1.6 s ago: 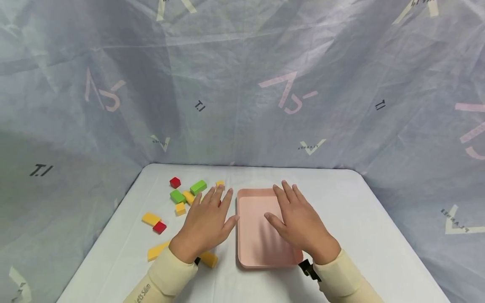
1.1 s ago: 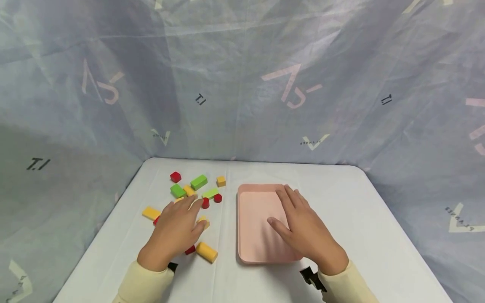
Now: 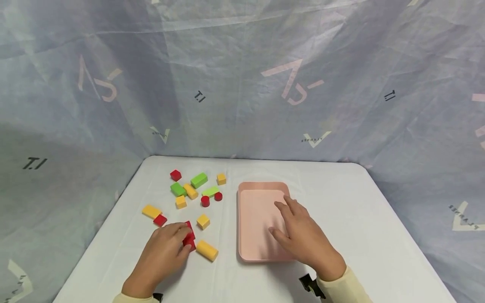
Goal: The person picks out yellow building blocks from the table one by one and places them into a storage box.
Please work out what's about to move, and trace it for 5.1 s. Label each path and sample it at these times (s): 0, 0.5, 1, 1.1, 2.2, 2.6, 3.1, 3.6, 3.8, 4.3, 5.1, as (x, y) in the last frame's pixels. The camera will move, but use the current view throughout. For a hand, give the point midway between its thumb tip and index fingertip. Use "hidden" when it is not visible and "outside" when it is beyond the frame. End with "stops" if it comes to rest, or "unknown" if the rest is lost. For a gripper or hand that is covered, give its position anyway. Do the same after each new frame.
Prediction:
yellow cylinder block: (207, 250) (207, 250) (207, 250) (207, 250) (211, 251) (211, 250) (209, 249) (210, 247) (210, 246) (210, 243) (224, 236)
left hand: (191, 242) (203, 250) (205, 254) (205, 255) (208, 252) (208, 253) (206, 252) (207, 250) (207, 249) (206, 246) (221, 239)
right hand: (275, 216) (280, 218) (288, 215) (288, 215) (296, 217) (296, 217) (294, 217) (291, 221) stops

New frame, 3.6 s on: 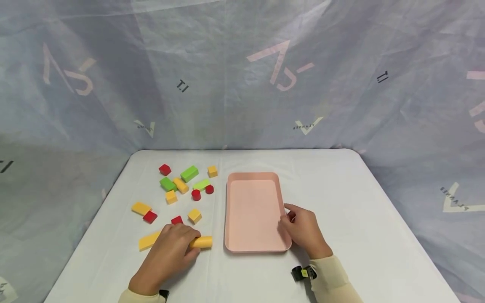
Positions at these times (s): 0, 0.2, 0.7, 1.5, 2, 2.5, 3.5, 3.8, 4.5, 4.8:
yellow cylinder block: (202, 242) (202, 242) (200, 239) (214, 231) (224, 229) (232, 230) (241, 234) stops
left hand: (199, 245) (198, 245) (197, 242) (212, 234) (223, 232) (230, 232) (239, 235) stops

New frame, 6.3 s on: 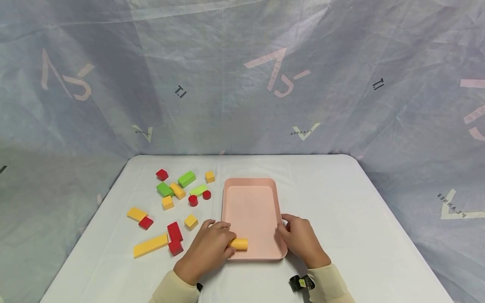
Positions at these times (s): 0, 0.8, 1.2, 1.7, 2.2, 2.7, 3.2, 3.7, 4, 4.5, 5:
left hand: (235, 247) (236, 247) (230, 239) (225, 237) (215, 236) (205, 239) (197, 239) (190, 240) (188, 240) (184, 240) (175, 244)

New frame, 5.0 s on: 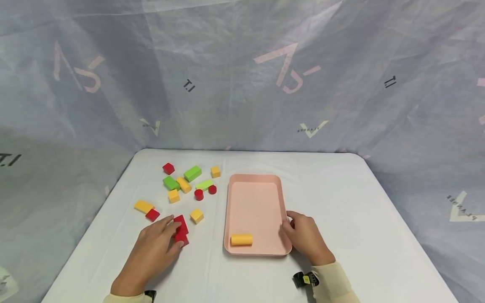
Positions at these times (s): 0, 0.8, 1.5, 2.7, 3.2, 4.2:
long flat yellow block: (154, 239) (154, 239) (162, 235) (163, 237) (163, 237) (170, 231)
left hand: (181, 237) (158, 241) (155, 243) (155, 244) (153, 243) (160, 235)

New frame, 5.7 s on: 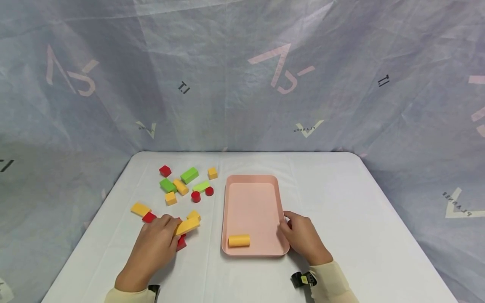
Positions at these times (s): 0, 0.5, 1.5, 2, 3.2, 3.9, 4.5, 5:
long flat yellow block: (183, 228) (188, 227) (200, 223) (205, 223) (209, 220) (216, 221) (223, 220) (226, 222)
left hand: (180, 232) (187, 230) (199, 227) (203, 227) (208, 224) (214, 223) (222, 223) (225, 224)

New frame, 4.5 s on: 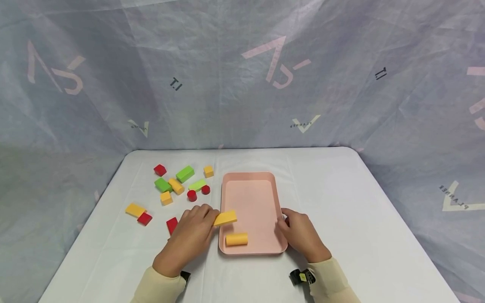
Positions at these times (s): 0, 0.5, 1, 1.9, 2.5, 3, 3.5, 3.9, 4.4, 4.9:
long flat yellow block: (220, 220) (223, 221) (226, 222) (230, 223) (232, 224) (234, 224) stops
left hand: (218, 222) (221, 223) (225, 224) (229, 227) (231, 227) (233, 227) stops

